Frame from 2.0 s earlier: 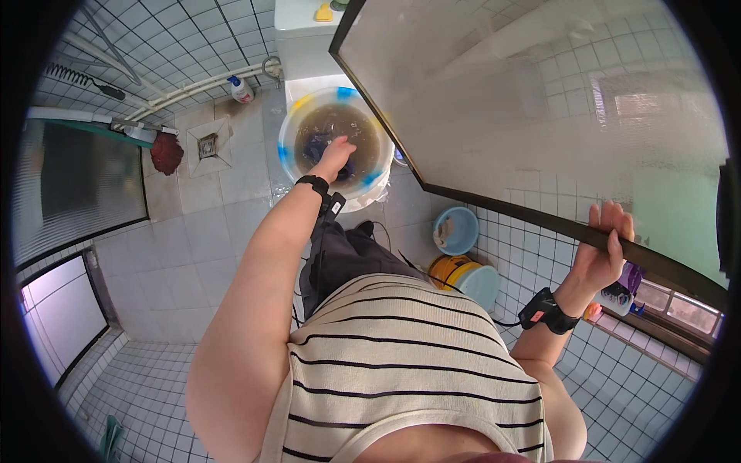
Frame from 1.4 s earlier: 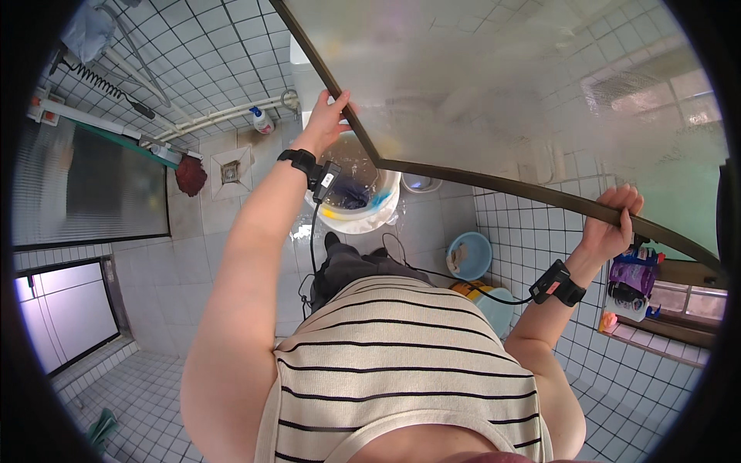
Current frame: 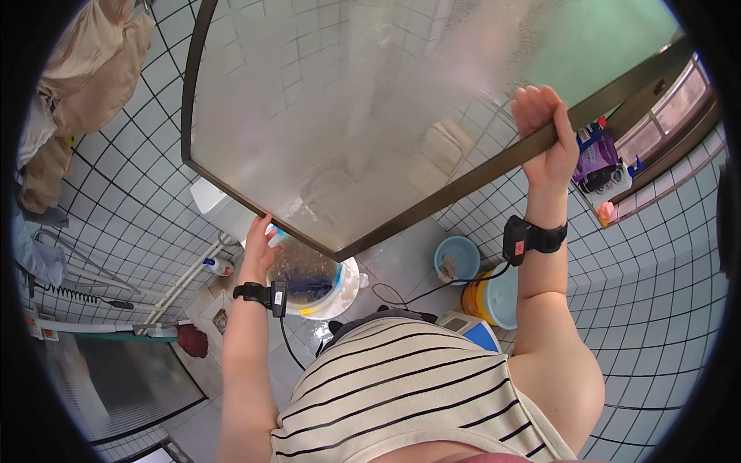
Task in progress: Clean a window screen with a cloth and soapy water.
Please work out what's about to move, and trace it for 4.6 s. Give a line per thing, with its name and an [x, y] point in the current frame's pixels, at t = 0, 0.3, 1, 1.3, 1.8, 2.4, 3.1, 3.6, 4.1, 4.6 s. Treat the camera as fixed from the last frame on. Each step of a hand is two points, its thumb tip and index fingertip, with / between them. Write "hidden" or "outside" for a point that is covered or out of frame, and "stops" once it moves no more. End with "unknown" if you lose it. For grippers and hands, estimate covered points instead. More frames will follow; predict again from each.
brown-framed window screen: [388, 81] [420, 79] [497, 87] [493, 90] [467, 87] [467, 89] [449, 121] [433, 135] [432, 127] [512, 38]
left hand: [268, 216]/[266, 212] [286, 216]/[285, 214] [282, 127]/[274, 116] [271, 88]/[288, 101] [259, 87]/[277, 108] [295, 125]/[303, 146] [298, 101]/[296, 120] [287, 56]/[287, 76] [304, 51]/[303, 70] outside
right hand: [564, 109]/[545, 89] [580, 127]/[564, 108] [612, 174]/[601, 159] [615, 189]/[608, 178] [608, 165]/[600, 148] [596, 155]/[588, 156] [591, 136]/[582, 140] [567, 142]/[565, 138] [563, 140]/[563, 137] [628, 67]/[619, 67]

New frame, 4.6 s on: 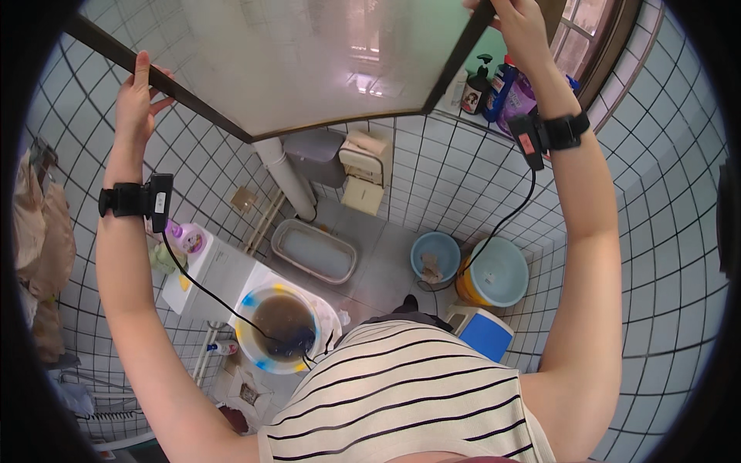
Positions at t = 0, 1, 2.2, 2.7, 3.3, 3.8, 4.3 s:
brown-framed window screen: [318, 41] [370, 7] [390, 14] [401, 11] outside outside outside
left hand: [143, 54]/[158, 71] outside outside outside outside outside outside
right hand: outside outside outside outside outside/[491, 1] stops

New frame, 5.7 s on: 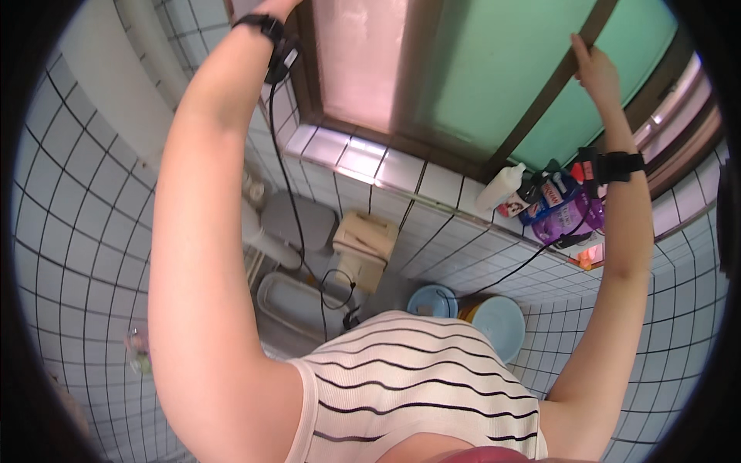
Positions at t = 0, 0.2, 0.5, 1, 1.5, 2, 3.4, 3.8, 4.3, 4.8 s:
brown-framed window screen: [446, 52] [451, 72] [439, 70] [437, 67] [437, 69] [428, 82] outside outside outside outside
right hand: [567, 32]/[575, 57] [570, 42]/[580, 68] [572, 37]/[582, 64] [574, 35]/[583, 63] [571, 33]/[581, 58] [567, 30]/[575, 60] [565, 54]/[573, 77] [563, 51]/[572, 73] [555, 50]/[562, 72] [550, 55]/[558, 76]

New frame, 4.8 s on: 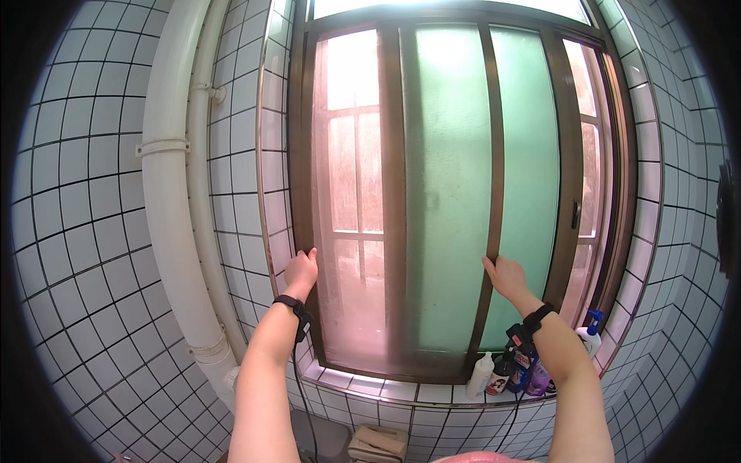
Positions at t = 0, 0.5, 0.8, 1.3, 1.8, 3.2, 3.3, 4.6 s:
brown-framed window screen: [399, 197] [401, 195] [399, 195] [406, 191] [404, 196] [402, 195] [401, 195] [411, 331]
right hand: [484, 260]/[497, 270] [485, 257]/[498, 267] [485, 254]/[498, 265] [490, 249]/[503, 260] [487, 260]/[500, 269] [486, 250]/[498, 264] [486, 250]/[497, 264] [484, 238]/[501, 247]

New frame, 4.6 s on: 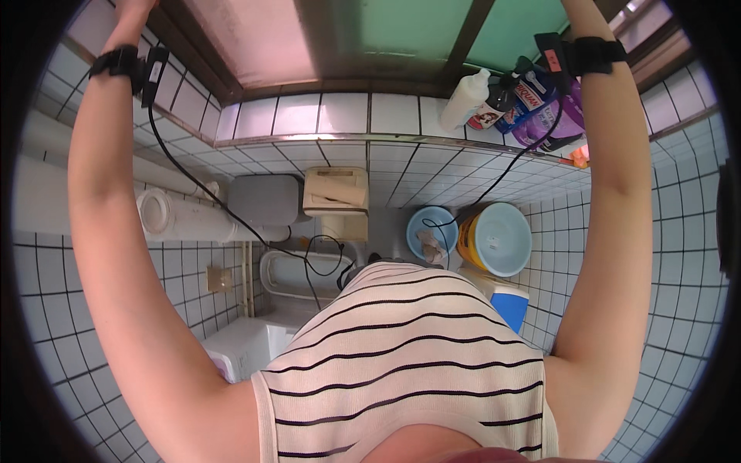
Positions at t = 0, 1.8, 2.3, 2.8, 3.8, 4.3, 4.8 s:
brown-framed window screen: [336, 35] [328, 35] [328, 54] [330, 32] hidden hidden hidden
left hand: outside/[122, 6] outside [151, 69]/[160, 65] [198, 89]/[204, 88] [180, 51]/[167, 57] [184, 39]/[163, 41] [164, 45]/[164, 51]

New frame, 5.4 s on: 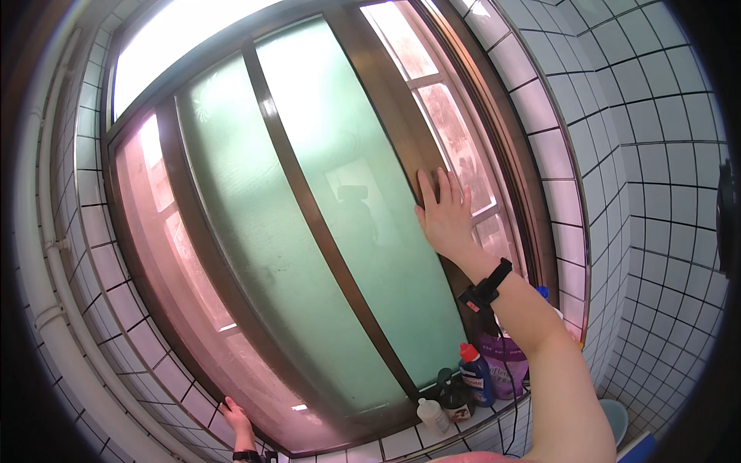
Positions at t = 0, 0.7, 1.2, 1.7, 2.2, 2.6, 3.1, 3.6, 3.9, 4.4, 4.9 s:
brown-framed window screen: [220, 272] [226, 264] [234, 262] [249, 257] [245, 259] [238, 259] stops
green frosted sliding window pane: [313, 226] [336, 221] [365, 215] [393, 209] [380, 213] stops
left hand: [224, 397]/[225, 398] [225, 399]/[233, 405] [226, 398]/[233, 402] [234, 396]/[243, 403] [240, 392]/[246, 396] [234, 391]/[242, 397] [229, 388]/[232, 389] [228, 386]/[235, 389] [231, 386]/[238, 389] [232, 387]/[239, 390] [226, 389]/[228, 390]
right hand: [420, 208]/[425, 173] [446, 195]/[453, 160] unknown

